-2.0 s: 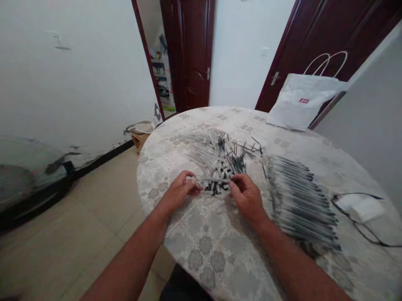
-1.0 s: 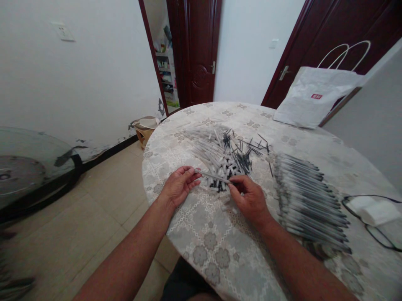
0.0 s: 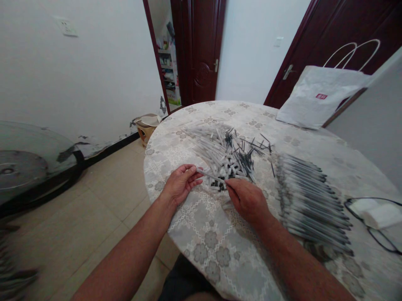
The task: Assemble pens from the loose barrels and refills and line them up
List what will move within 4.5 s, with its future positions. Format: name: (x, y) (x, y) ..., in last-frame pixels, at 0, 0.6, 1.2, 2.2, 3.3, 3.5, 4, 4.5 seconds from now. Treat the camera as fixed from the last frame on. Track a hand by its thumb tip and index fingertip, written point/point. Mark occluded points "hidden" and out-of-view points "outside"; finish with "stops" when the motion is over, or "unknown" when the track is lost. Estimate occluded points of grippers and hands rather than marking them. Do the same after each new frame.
translucent gray pen: (212, 176) (211, 174) (271, 166) hidden hidden hidden hidden hidden
left hand: (198, 168)/(195, 168) (199, 167)/(197, 166) (211, 177)/(210, 176) (215, 178)/(213, 180) (205, 173)/(208, 168) (205, 174)/(209, 169) (208, 174)/(210, 170) (208, 167)/(210, 166)
right hand: (230, 189)/(223, 184) (226, 184)/(225, 182) (282, 171)/(280, 170) (278, 171)/(276, 171) (254, 182)/(255, 185) (256, 178)/(256, 181) (252, 176)/(251, 175) (253, 175)/(250, 175)

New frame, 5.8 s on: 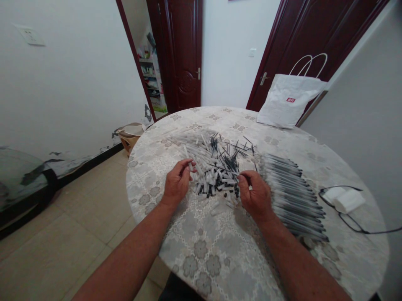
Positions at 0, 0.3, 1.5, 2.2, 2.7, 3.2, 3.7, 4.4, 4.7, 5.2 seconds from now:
translucent pen barrel: (191, 169) (178, 174) (185, 166) (189, 169) (203, 183) (190, 170) (192, 172) (192, 172) (192, 172) (208, 170)
black pen refill: (229, 171) (227, 176) (219, 176) (216, 175) hidden hidden hidden hidden hidden hidden
left hand: (190, 167)/(192, 161) (172, 162)/(171, 158) (189, 167)/(187, 165) (194, 169)/(191, 167) (209, 190)/(208, 187) (193, 167)/(193, 170) (195, 168)/(194, 171) (197, 172)/(196, 170) (199, 172)/(196, 171) (216, 168)/(213, 169)
right hand: (242, 179)/(240, 178) (238, 180)/(237, 180) (232, 182)/(232, 182) (231, 183)/(230, 183) (213, 199)/(215, 200) (235, 186)/(234, 186) (243, 194)/(240, 195) (233, 192)/(234, 192) (232, 192)/(232, 191) (230, 192)/(230, 192)

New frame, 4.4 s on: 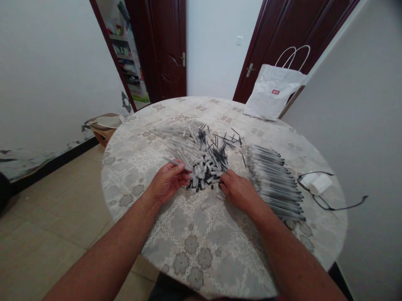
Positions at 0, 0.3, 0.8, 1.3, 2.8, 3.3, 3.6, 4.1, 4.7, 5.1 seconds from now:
translucent pen barrel: (179, 167) (179, 167) (197, 164) (201, 164) (201, 166) (202, 166) stops
small black pen tip: hidden hidden (215, 176) (218, 168) (218, 168) (218, 169) (220, 170) hidden hidden hidden
left hand: (185, 167)/(184, 165) (187, 167)/(184, 166) (206, 162)/(202, 163) (205, 163)/(200, 163) (211, 168)/(209, 167) stops
right hand: (222, 184)/(223, 184) (221, 185)/(221, 184) (219, 185)/(219, 185) (219, 171)/(218, 170) (219, 172)/(218, 170) (219, 172)/(217, 171) (223, 170)/(220, 181) (222, 171)/(221, 182) (223, 171)/(220, 177) (222, 172)/(219, 180)

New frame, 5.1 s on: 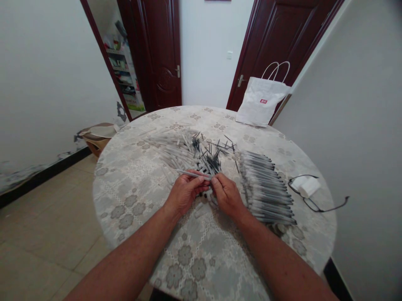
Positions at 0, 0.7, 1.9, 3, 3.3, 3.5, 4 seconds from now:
left hand: (205, 178)/(202, 176) (205, 178)/(202, 177) (208, 181)/(207, 181) (189, 200)/(188, 201) (183, 173)/(181, 167) (176, 168)/(174, 167) (176, 169)/(176, 169)
right hand: (214, 180)/(212, 188) (213, 181)/(212, 184) (211, 185)/(208, 185) (217, 181)/(215, 178) (215, 183)/(212, 180) (212, 185)/(209, 183) (209, 187)/(206, 184)

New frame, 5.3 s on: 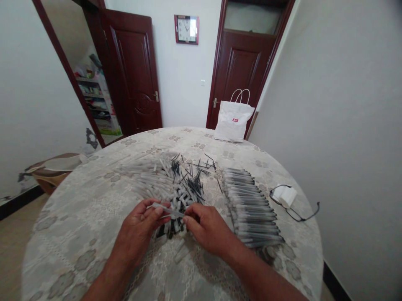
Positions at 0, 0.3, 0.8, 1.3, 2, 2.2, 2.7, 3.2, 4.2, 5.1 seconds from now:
translucent pen barrel: (168, 211) (178, 217) (242, 179) hidden hidden hidden hidden hidden hidden hidden
translucent pen barrel: hidden hidden hidden hidden hidden hidden hidden hidden (140, 209) (118, 229)
black pen refill: hidden hidden hidden hidden hidden hidden hidden (200, 208) (191, 216) (188, 217)
left hand: (164, 207)/(160, 203) (175, 218)/(173, 213) (178, 228)/(177, 224) (185, 249)/(187, 242) (186, 259)/(183, 250) (182, 252)/(181, 245) (175, 232)/(176, 229) (136, 222)/(145, 211) (140, 215)/(137, 213) unknown
right hand: (186, 219)/(185, 223) (194, 225)/(195, 224) (248, 182)/(246, 182) (246, 180)/(243, 180) (215, 206)/(214, 205) (210, 214)/(212, 213) (209, 218)/(210, 220) (204, 218)/(206, 219) (196, 225)/(199, 227) (195, 228)/(199, 230)

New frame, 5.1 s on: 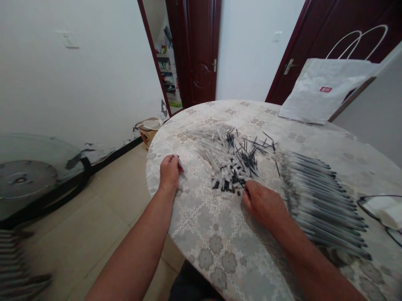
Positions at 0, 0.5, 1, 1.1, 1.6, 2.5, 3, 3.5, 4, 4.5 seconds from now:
translucent pen barrel: (188, 170) (179, 175) (206, 164) (206, 163) (212, 161) (228, 169) (233, 173) (222, 164) (218, 164) (225, 166)
small black pen tip: hidden hidden hidden hidden hidden hidden hidden hidden (257, 183) (247, 176)
right hand: (245, 192)/(248, 195) (246, 191)/(249, 193) (246, 189)/(247, 191) (246, 189)/(245, 191) (246, 187)/(246, 188) (249, 181)/(248, 181) (249, 185)/(248, 183) (267, 173)/(263, 171) (257, 187)/(257, 188) (250, 180)/(249, 178)

